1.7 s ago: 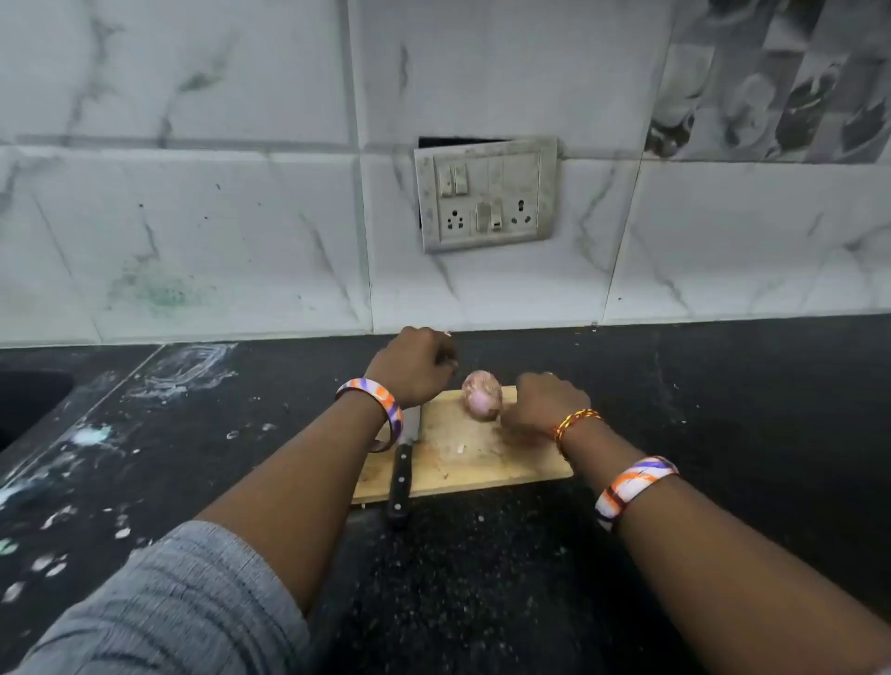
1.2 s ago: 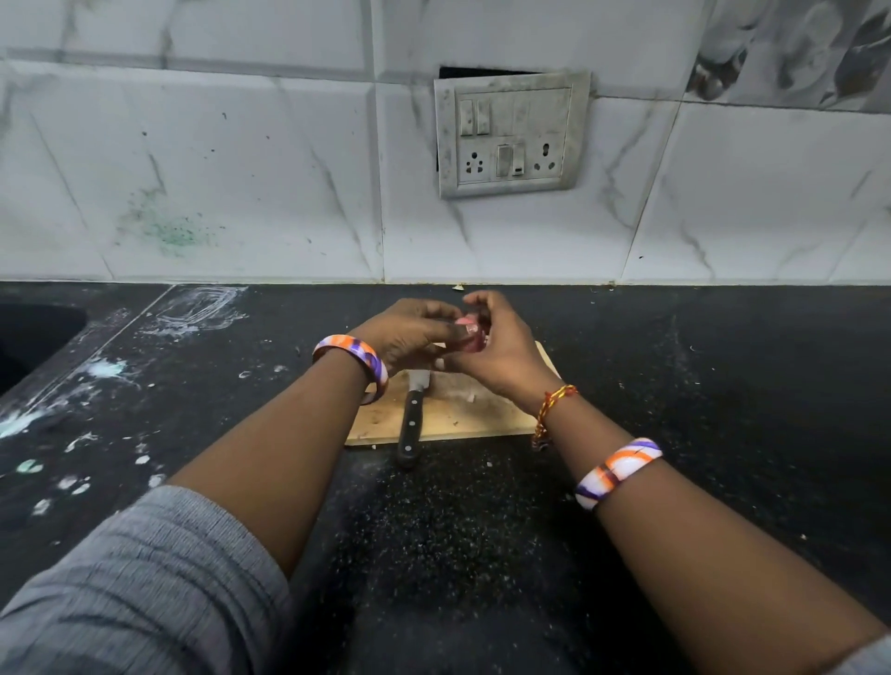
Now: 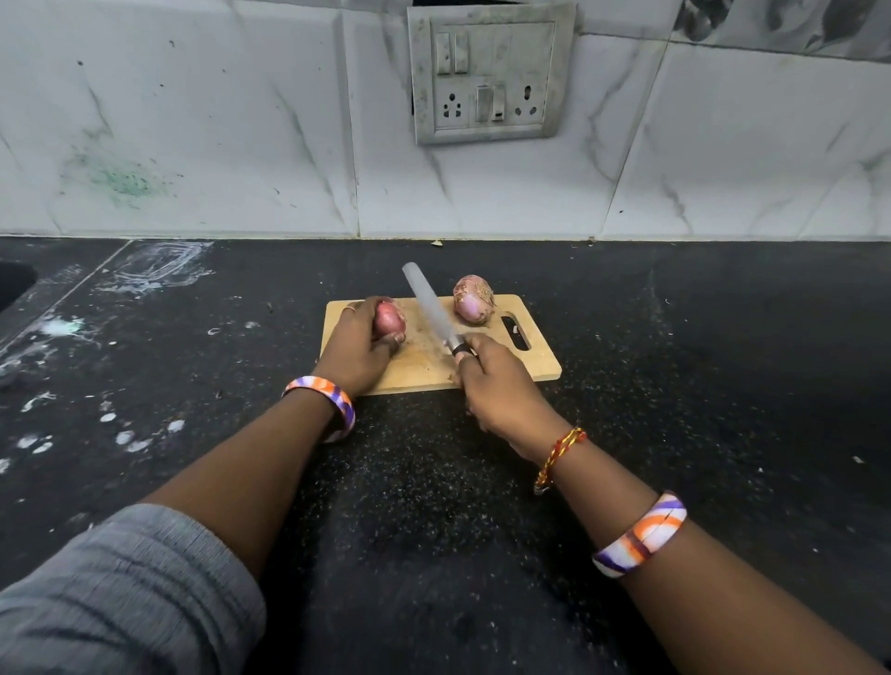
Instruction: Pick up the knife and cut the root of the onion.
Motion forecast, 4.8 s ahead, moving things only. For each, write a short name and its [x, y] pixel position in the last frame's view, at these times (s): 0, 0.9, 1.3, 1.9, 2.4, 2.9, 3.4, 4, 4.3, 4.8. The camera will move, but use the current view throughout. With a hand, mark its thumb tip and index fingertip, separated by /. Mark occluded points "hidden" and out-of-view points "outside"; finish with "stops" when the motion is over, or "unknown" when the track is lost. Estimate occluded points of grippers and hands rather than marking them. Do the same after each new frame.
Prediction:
black-handled kitchen knife: [441, 322] [422, 326] [420, 325] [418, 313] [423, 343] [440, 309] [419, 332] [441, 336] [446, 333] [429, 319]
left hand: [394, 335]/[386, 299] [394, 332]/[387, 297] [393, 332]/[388, 296] [392, 333]/[394, 298] [393, 328]/[388, 298] [394, 329]/[392, 303] [391, 327]/[387, 302] [403, 304]/[377, 297] [383, 316]/[387, 295] [401, 335]/[389, 293]
right hand: [457, 348]/[445, 343] [440, 381]/[434, 320] [442, 378]/[431, 316] [440, 357]/[429, 307] [440, 405]/[430, 342] [465, 357]/[452, 304] [436, 377]/[428, 328] [485, 382]/[455, 326] [483, 376]/[457, 325] [454, 362]/[439, 311]

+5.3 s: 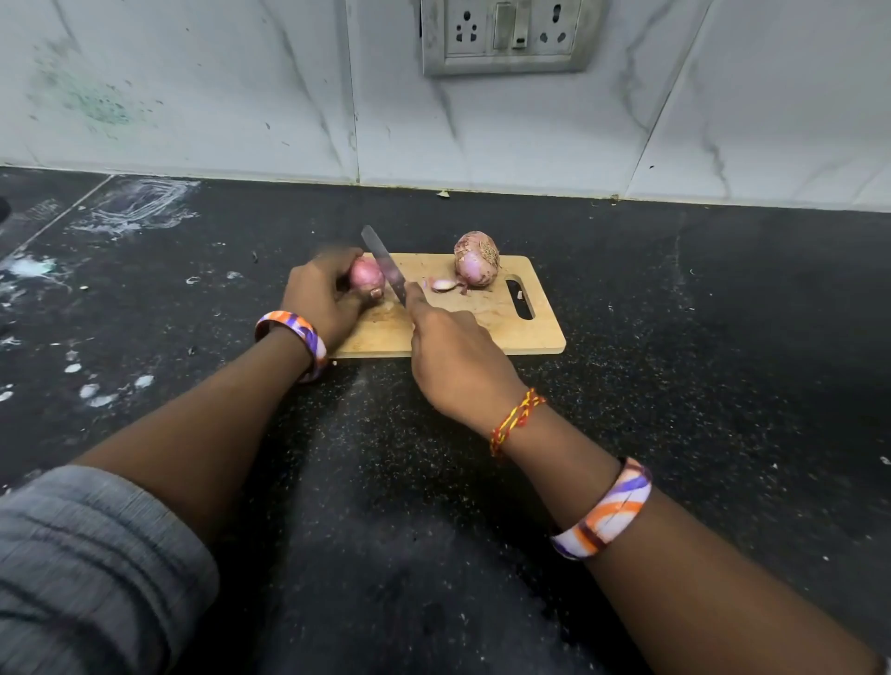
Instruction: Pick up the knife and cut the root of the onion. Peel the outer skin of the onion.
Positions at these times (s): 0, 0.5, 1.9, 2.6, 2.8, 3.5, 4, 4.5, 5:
black-handled kitchen knife: [393, 276] [387, 286] [390, 302] [397, 317] [441, 256] [414, 251] [394, 248] stops
small smooth red onion: [366, 274] [367, 276] [362, 272] [315, 256] [346, 257] [380, 259] [385, 275] [393, 275] [385, 280]
left hand: [376, 289]/[361, 251] [367, 292]/[364, 254] [375, 283]/[356, 254] [302, 245]/[308, 242] [340, 235]/[345, 244] [354, 219]/[383, 260] [363, 258]/[380, 254] [367, 275]/[375, 266] [356, 266]/[364, 266]
right hand: [423, 327]/[405, 265] [410, 332]/[395, 284] [420, 370]/[408, 296] [440, 389]/[410, 311] [493, 325]/[471, 249] [378, 287]/[402, 232] [380, 285]/[389, 257] [381, 290]/[399, 254] [378, 298]/[388, 262]

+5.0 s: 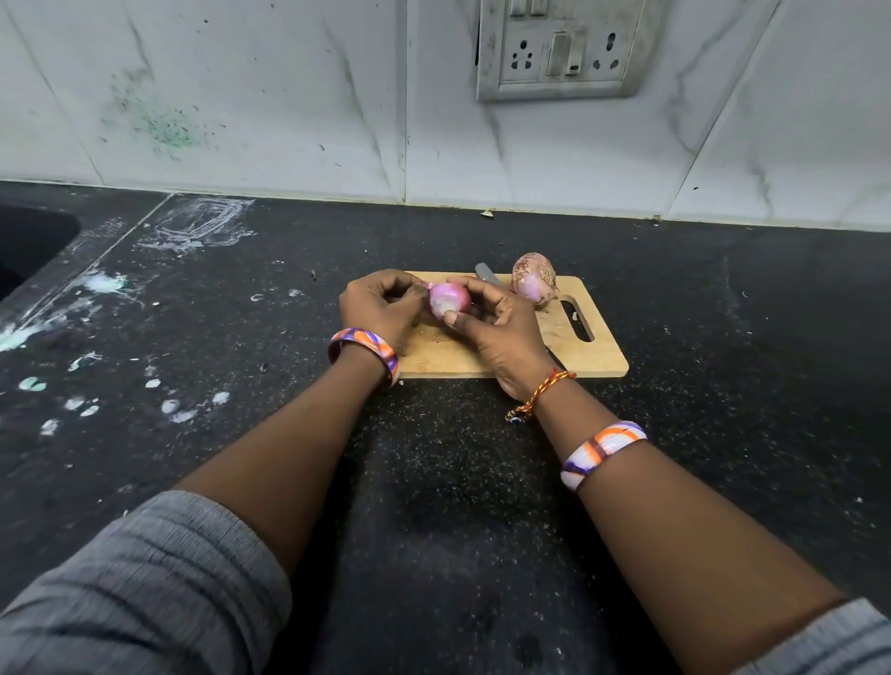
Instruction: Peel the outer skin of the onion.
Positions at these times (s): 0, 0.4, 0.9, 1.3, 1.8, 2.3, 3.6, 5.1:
black-handled kitchen knife: [489, 276] [489, 276] [489, 276] [489, 276] [489, 276] [489, 276] [489, 276] [476, 308]
small smooth red onion: [448, 301] [457, 300] [449, 304] [454, 302] [461, 301] [456, 300] [456, 298] [427, 289]
left hand: [419, 287]/[429, 288] [433, 302]/[433, 275] [430, 286]/[435, 272] [418, 300]/[432, 293] [449, 290]/[442, 272] [433, 295]/[431, 286] [432, 294]/[434, 285] [430, 291]/[438, 270]
right hand: [442, 319]/[450, 283] [447, 326]/[453, 285] [449, 330]/[449, 291] [450, 322]/[458, 288] [451, 315]/[449, 285] [447, 314]/[449, 285] [453, 310]/[455, 284] [481, 321]/[477, 317]

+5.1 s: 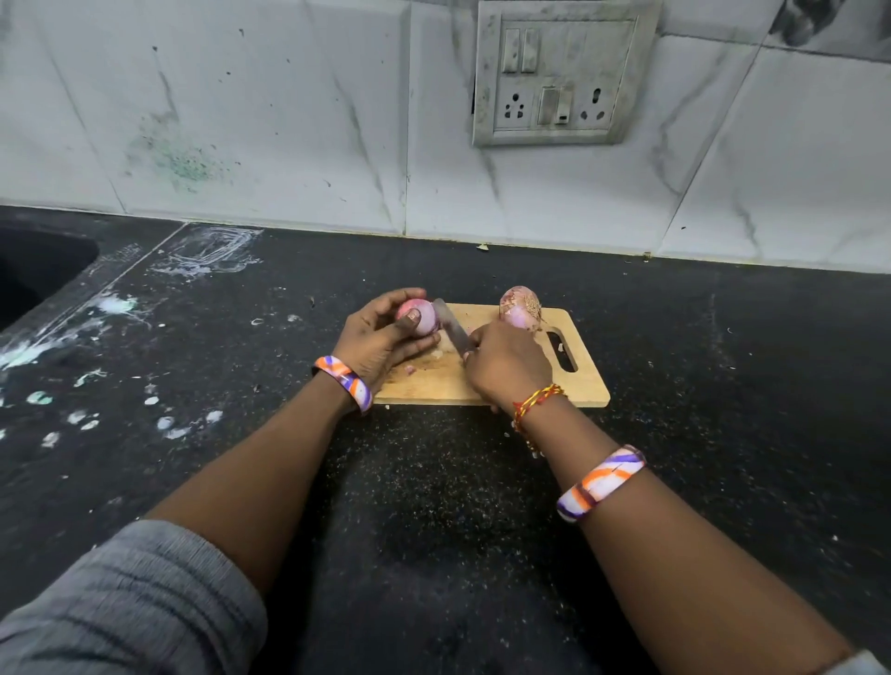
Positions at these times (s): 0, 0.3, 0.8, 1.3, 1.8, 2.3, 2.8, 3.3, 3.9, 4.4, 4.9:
black-handled kitchen knife: [458, 337] [470, 338] [481, 344] stops
small smooth red onion: [416, 317] [431, 326] [442, 332] [451, 337] [452, 339] [455, 339] [452, 337] [449, 339] [451, 336] [454, 338] [444, 337]
left hand: [419, 320]/[427, 300] [427, 325]/[433, 301] [433, 335]/[432, 314] [427, 334]/[430, 324] [428, 335]/[432, 329] [437, 342]/[441, 326] [432, 338]/[433, 332] [427, 335]/[423, 342] [409, 328]/[405, 335] [401, 329]/[403, 321] [428, 334]/[429, 316]
right hand: [468, 349]/[465, 345] [470, 345]/[484, 326] [436, 338]/[435, 316] [446, 342]/[443, 319] [445, 343]/[446, 323] [449, 345]/[453, 328] [446, 345]/[447, 315] [444, 347]/[447, 319] [456, 351]/[457, 324] [443, 353]/[444, 323] [437, 353]/[432, 313]

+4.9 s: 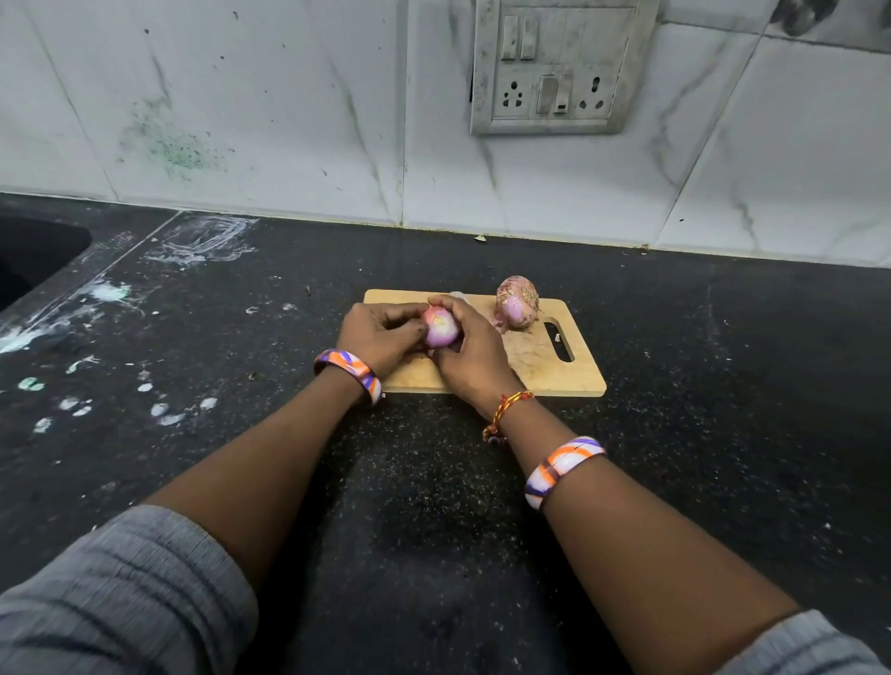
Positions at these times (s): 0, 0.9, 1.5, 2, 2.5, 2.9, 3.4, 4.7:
small smooth red onion: [440, 327] [441, 325] [443, 321] [441, 322] [450, 315] [455, 315] [443, 316] [439, 327]
left hand: [423, 324]/[425, 306] [424, 332]/[420, 308] [398, 314]/[415, 316] [413, 315]/[413, 329] [400, 324]/[394, 330] [407, 320]/[428, 312] [432, 322]/[425, 302] [412, 330]/[412, 335]
right hand: [433, 343]/[428, 303] [420, 351]/[435, 308] [429, 347]/[438, 312] [426, 335]/[428, 314] [459, 303]/[439, 313] [465, 296]/[443, 313] [446, 314]/[438, 308] [429, 341]/[436, 315]

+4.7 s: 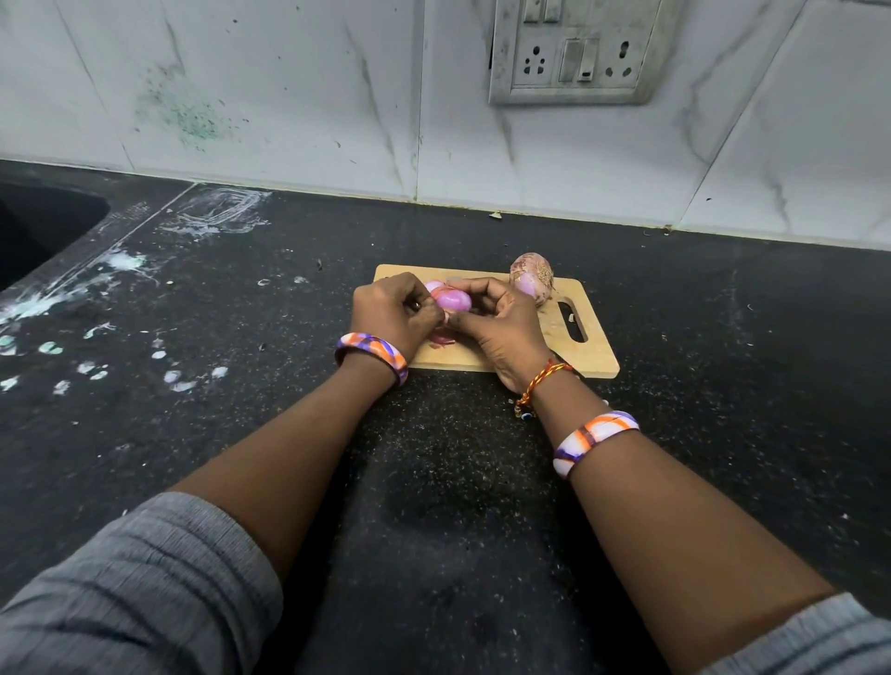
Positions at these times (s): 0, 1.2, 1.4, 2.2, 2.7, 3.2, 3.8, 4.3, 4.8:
small smooth red onion: [451, 302] [459, 302] [451, 295] [449, 296] [447, 297] [450, 294] [447, 295] [466, 290] [458, 293]
left hand: [424, 305]/[424, 309] [438, 285]/[436, 281] [415, 287]/[418, 294] [443, 297]/[432, 279] [436, 296]/[427, 288] [438, 291]/[434, 281] [426, 296]/[426, 300] [414, 293]/[418, 297] [429, 287]/[433, 284]
right hand: [440, 316]/[448, 290] [450, 306]/[445, 283] [457, 294]/[447, 281] [447, 296]/[450, 288] [440, 299]/[448, 290] [450, 288]/[453, 288] [437, 297]/[447, 294] [479, 278]/[471, 291] [463, 284]/[455, 279]

